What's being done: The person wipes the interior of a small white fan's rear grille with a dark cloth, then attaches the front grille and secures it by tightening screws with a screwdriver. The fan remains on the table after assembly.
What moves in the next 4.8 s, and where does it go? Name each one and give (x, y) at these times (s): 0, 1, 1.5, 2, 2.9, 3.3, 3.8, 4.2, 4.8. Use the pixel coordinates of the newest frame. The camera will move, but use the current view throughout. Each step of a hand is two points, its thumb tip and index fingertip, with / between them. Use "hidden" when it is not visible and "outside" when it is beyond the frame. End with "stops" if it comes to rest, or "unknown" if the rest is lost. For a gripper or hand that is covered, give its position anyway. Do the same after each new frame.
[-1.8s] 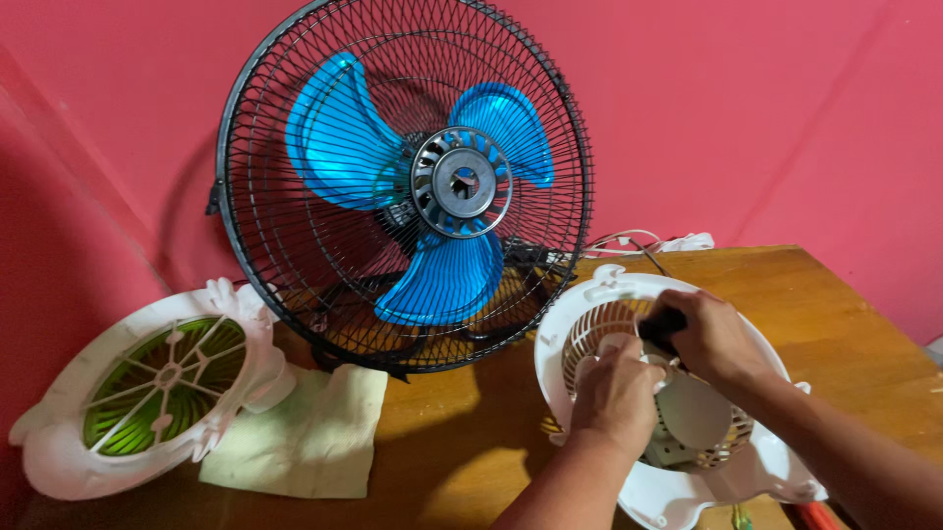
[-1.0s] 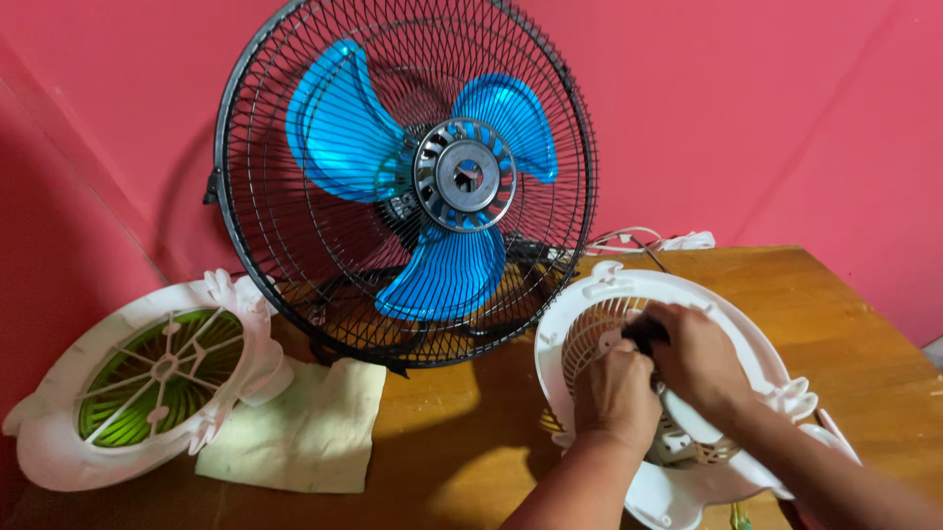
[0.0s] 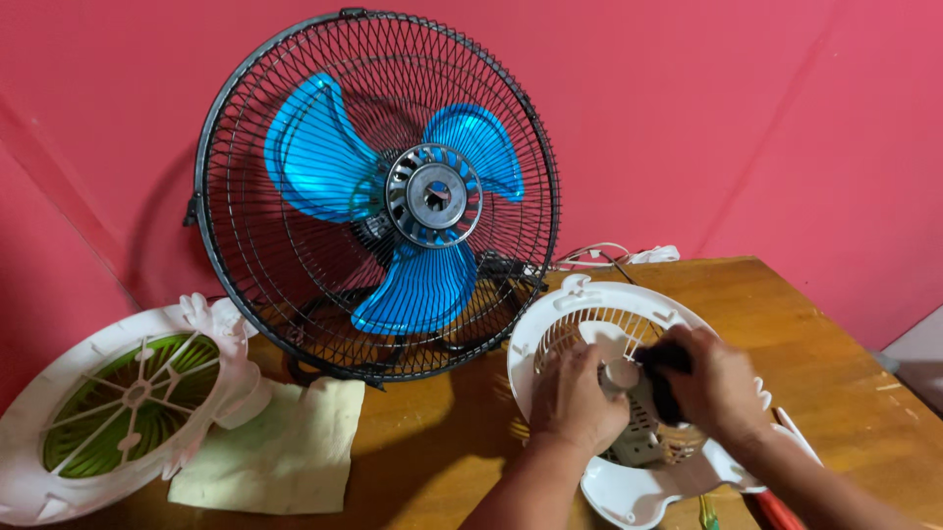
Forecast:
dark cloth: (665, 374) (660, 418) (677, 379) (665, 433) (672, 389) (627, 450) (669, 389) (654, 366) (608, 404)
left hand: (622, 397)/(599, 359) (637, 403)/(602, 361) (604, 400)/(607, 380) (613, 405)/(599, 380) (621, 415)/(605, 363) (600, 417)/(598, 374) (588, 387)/(573, 362) (592, 393)/(569, 356) (568, 380)/(567, 350)
right hand: (666, 369)/(661, 349) (655, 397)/(639, 381) (667, 370)/(674, 365) (677, 425)/(662, 414) (665, 376)/(670, 359) (636, 455)/(611, 436) (663, 377)/(649, 364) (650, 346)/(643, 329) (598, 400)/(577, 381)

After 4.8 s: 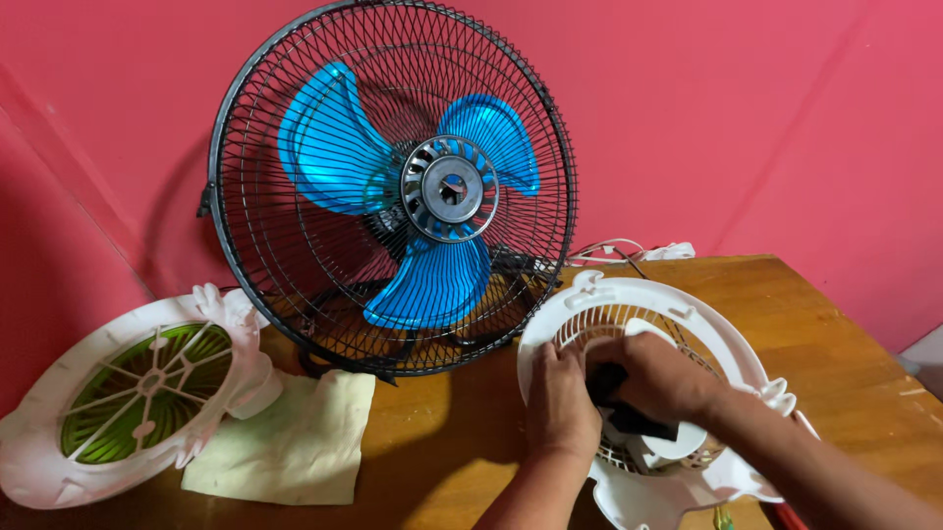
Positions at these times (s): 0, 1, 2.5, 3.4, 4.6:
dark cloth: (622, 400) (736, 438) (655, 354) (700, 405) (652, 346)
left hand: (580, 376)/(580, 346) (633, 379)/(641, 384) (627, 382)/(629, 384) (640, 388)/(647, 392) (638, 381)/(639, 386)
right hand: (611, 396)/(590, 376) (698, 423)/(687, 418) (667, 355)/(652, 330) (687, 404)/(686, 410) (662, 350)/(648, 327)

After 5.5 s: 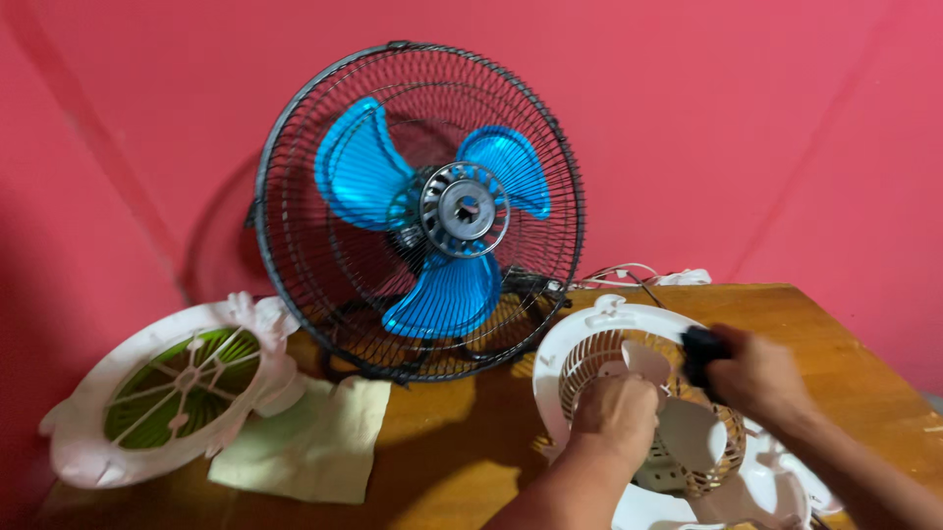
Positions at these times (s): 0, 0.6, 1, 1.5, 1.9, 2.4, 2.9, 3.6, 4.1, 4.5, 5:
dark cloth: (704, 358) (800, 458) (787, 407) (782, 376) (796, 431) (737, 450) (720, 467) (762, 523) (764, 503) (804, 404) (693, 396)
white fan rear housing with blades: (653, 415) (678, 403) (673, 364) (661, 345) (659, 359) stops
white and green front grille: (177, 387) (177, 387) (177, 387) (177, 387) (177, 387) (158, 385) (121, 397) (142, 483) outside (704, 518) (682, 396)
left hand: (649, 418)/(645, 415) (591, 417)/(594, 406) (589, 370)/(593, 364) (599, 371)/(591, 371) (366, 435)/(380, 439) (139, 436)/(174, 427) (138, 452)/(144, 428) outside/(13, 520) (236, 529)/(263, 501) (514, 435)/(530, 428) (551, 343)/(552, 361)
right hand: (714, 365)/(708, 336) (811, 432)/(786, 425) (796, 398)/(770, 392) (780, 354)/(755, 349) (809, 404)/(776, 408) (747, 423)/(718, 424) (718, 435)/(695, 437) (782, 503)/(763, 498) (786, 478)/(757, 473) (822, 380)/(795, 338) (718, 426)/(690, 375)

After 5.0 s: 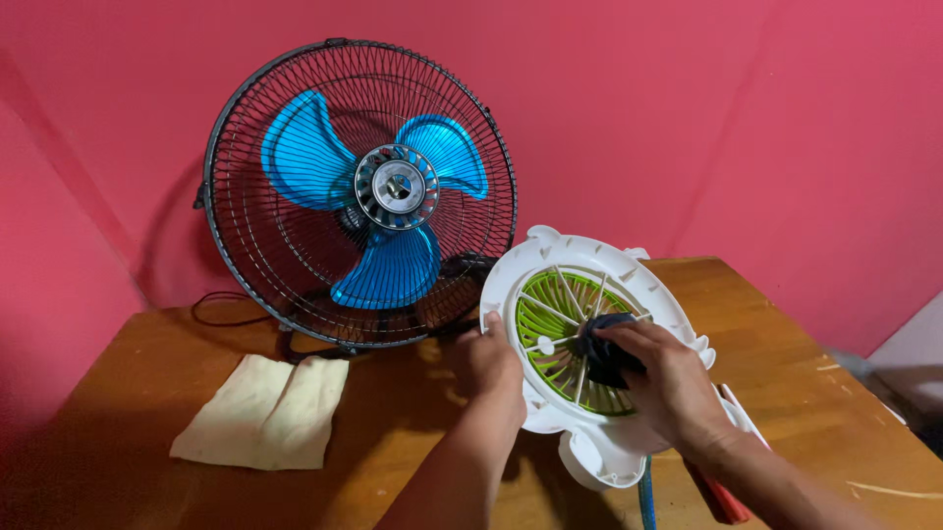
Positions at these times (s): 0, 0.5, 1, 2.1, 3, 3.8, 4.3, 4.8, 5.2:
dark cloth: (610, 347) (637, 316) (642, 265) (636, 269) (609, 294) (669, 324) (618, 332) (624, 279) (691, 186)
white and green front grille: (589, 342) (593, 284) (581, 256) (616, 275) (595, 271) (601, 228) (594, 201) (611, 199) (648, 214)
left hand: (495, 315)/(499, 333) (509, 273)/(519, 290) (514, 242)/(521, 254) (548, 230)/(554, 264) (556, 219)/(558, 259) (531, 194)/(540, 233) (524, 192)/(541, 213) (548, 191)/(558, 213) (608, 199)/(608, 212)
right hand: (631, 371)/(606, 330) (640, 318)/(653, 290) (654, 260)/(652, 237) (639, 272)/(658, 249) (616, 298)/(608, 257) (681, 347)/(687, 329) (636, 344)/(637, 315) (619, 277)/(625, 245) (686, 186)/(707, 154)

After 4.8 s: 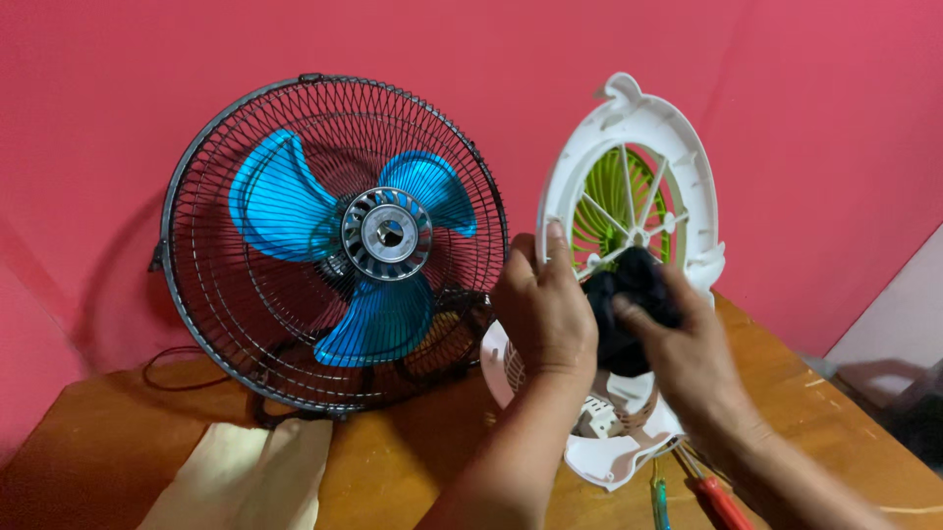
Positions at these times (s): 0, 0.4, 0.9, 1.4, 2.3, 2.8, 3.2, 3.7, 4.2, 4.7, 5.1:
dark cloth: (629, 309) (701, 216) (682, 227) (617, 268) (632, 279) (895, 291) (867, 430) (775, 444) (821, 432) (820, 440) (832, 416)
white and green front grille: (629, 236) (673, 252) (720, 247) (683, 298) (646, 299) (781, 234) (680, 356) (627, 362) (609, 364) stops
left hand: (552, 225)/(560, 245) (619, 233)/(616, 244) (653, 177)/(645, 233) (573, 222)/(597, 262) (523, 239)/(555, 290) (779, 289)/(688, 257) (697, 477)/(665, 398) (604, 481)/(602, 424) (597, 482)/(602, 422) (592, 470)/(606, 422) (583, 460)/(586, 412)
right hand: (625, 307)/(626, 273) (695, 216)/(714, 183) (658, 236)/(670, 208) (599, 305)/(597, 262) (643, 293)/(639, 253) (822, 287)/(788, 285) (830, 366)/(795, 374) (757, 390)/(721, 370) (832, 385)/(800, 405) (796, 435)/(830, 417) (731, 418)/(729, 431)

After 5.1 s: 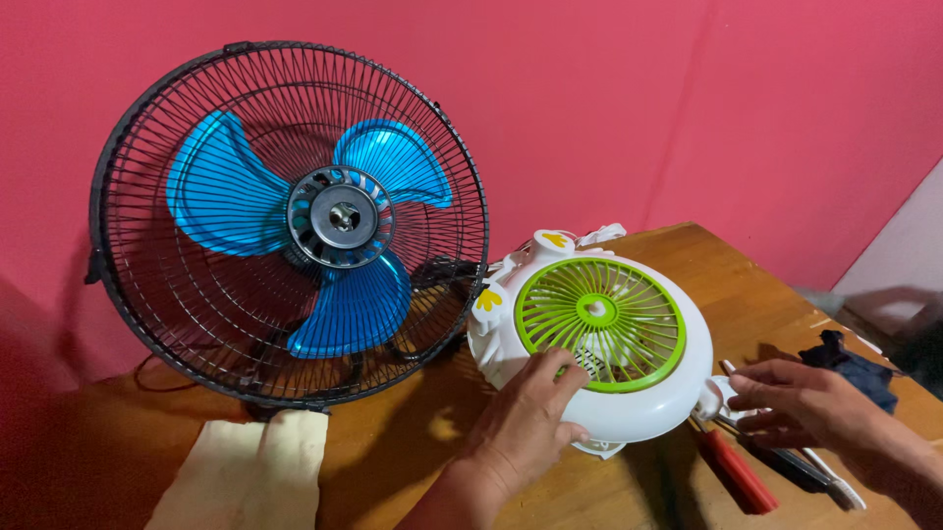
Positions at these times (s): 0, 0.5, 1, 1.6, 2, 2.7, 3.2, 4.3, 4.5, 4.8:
white fan rear housing with blades: (504, 347) (554, 396) (554, 400) (570, 409) (579, 438) (579, 438) (579, 438) (579, 457) (574, 461) (568, 454)
white and green front grille: (600, 328) (603, 328) (611, 330) (630, 339) (637, 357) (636, 357) (629, 347) (627, 367) (618, 375) (608, 375)
left hand: (582, 437)/(584, 386) (497, 367)/(486, 355) (498, 379)/(488, 366) (527, 389)/(511, 378) (548, 416)/(505, 388) (571, 359)/(540, 324) (532, 301)/(519, 273) (521, 379)/(494, 354) (515, 387)/(492, 364) (508, 385)/(488, 367)
right hand: (741, 376)/(739, 388) (714, 390)/(716, 392) (734, 382)/(728, 383) (760, 375)/(747, 376) (755, 357)/(738, 360) (761, 358)/(750, 359) (757, 438)/(753, 458) (746, 405)/(740, 408) (731, 418)/(734, 421) (716, 416)/(722, 422)

